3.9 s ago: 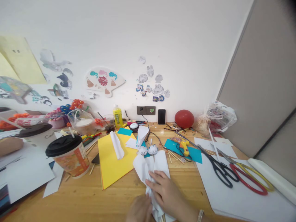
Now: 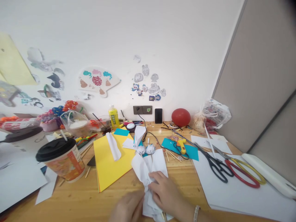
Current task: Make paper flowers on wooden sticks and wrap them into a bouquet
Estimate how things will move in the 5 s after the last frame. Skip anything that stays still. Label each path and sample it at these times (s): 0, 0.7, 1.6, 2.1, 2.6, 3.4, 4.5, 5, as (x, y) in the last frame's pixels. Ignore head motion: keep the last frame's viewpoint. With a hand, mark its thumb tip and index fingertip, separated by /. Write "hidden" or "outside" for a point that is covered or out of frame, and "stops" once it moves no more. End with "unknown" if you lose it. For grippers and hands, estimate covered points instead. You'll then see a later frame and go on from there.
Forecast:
right hand: (155, 192)/(150, 193) (155, 189)/(150, 191) (170, 178)/(163, 176) (170, 178)/(170, 181) (171, 188)/(175, 196) (169, 190)/(174, 196) (161, 189)/(163, 188) (164, 190)/(169, 191)

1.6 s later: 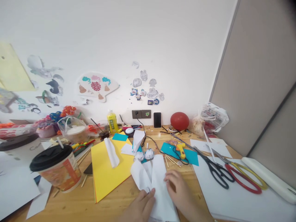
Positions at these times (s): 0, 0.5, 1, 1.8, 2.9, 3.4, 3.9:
right hand: (169, 185)/(162, 183) (170, 185)/(169, 189) (171, 196)/(175, 205) (169, 199)/(174, 204) (161, 197)/(163, 196) (164, 198)/(169, 200) (164, 194)/(169, 193)

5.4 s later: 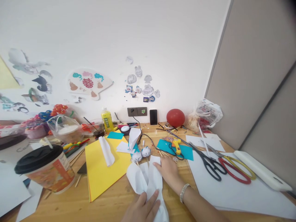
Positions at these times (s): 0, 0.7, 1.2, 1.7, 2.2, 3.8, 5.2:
left hand: (153, 212)/(158, 201) (153, 213)/(158, 202) (152, 214)/(159, 203) (153, 215)/(158, 203) (153, 214)/(159, 203) (155, 213)/(160, 203) (143, 202)/(143, 212)
right hand: (155, 162)/(160, 162) (158, 173)/(161, 166) (155, 157)/(160, 167) (155, 158)/(157, 166) (157, 154)/(157, 155) (155, 163)/(156, 173) (154, 198)/(155, 199)

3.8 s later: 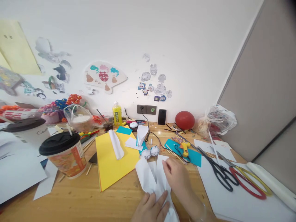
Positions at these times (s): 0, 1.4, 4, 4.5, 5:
paper flower bouquet in white paper wrap: (154, 176) (151, 175) (163, 166) stops
left hand: (163, 212)/(168, 203) (150, 199)/(150, 208) unknown
right hand: (164, 162)/(164, 172) (161, 197)/(163, 198) (172, 187)/(168, 194) (170, 187)/(165, 187) (170, 186)/(166, 186)

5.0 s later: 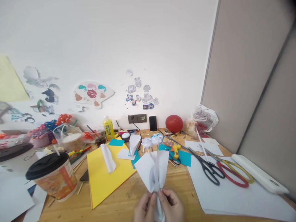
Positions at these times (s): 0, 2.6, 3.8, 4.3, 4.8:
paper flower bouquet in white paper wrap: (154, 171) (164, 171) (155, 169) (157, 173) (150, 173)
left hand: (155, 193)/(158, 199) (156, 183)/(159, 184) (159, 190)/(163, 187) unknown

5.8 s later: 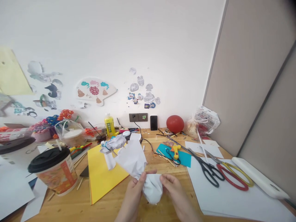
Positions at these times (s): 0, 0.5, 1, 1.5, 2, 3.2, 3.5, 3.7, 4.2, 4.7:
paper flower bouquet in white paper wrap: (132, 162) (128, 167) (121, 170) (118, 172) (114, 166) (108, 168) (108, 170) (108, 171) (109, 169) (118, 165)
left hand: (147, 171)/(154, 171) (150, 178)/(154, 172) (146, 178)/(151, 172) (143, 177)/(149, 171) (137, 172)/(144, 167) (132, 172)/(140, 167) (137, 175)/(143, 169) (137, 175)/(143, 169) (138, 173)/(144, 168) (138, 167)/(144, 165)
right hand: (158, 176)/(155, 181) (160, 179)/(156, 181) (162, 186)/(157, 182) (161, 187)/(163, 182) (157, 190)/(158, 183) (161, 184)/(157, 189) (158, 185)/(158, 198) (158, 185)/(160, 198) (158, 186)/(156, 193) (153, 192)/(152, 188)

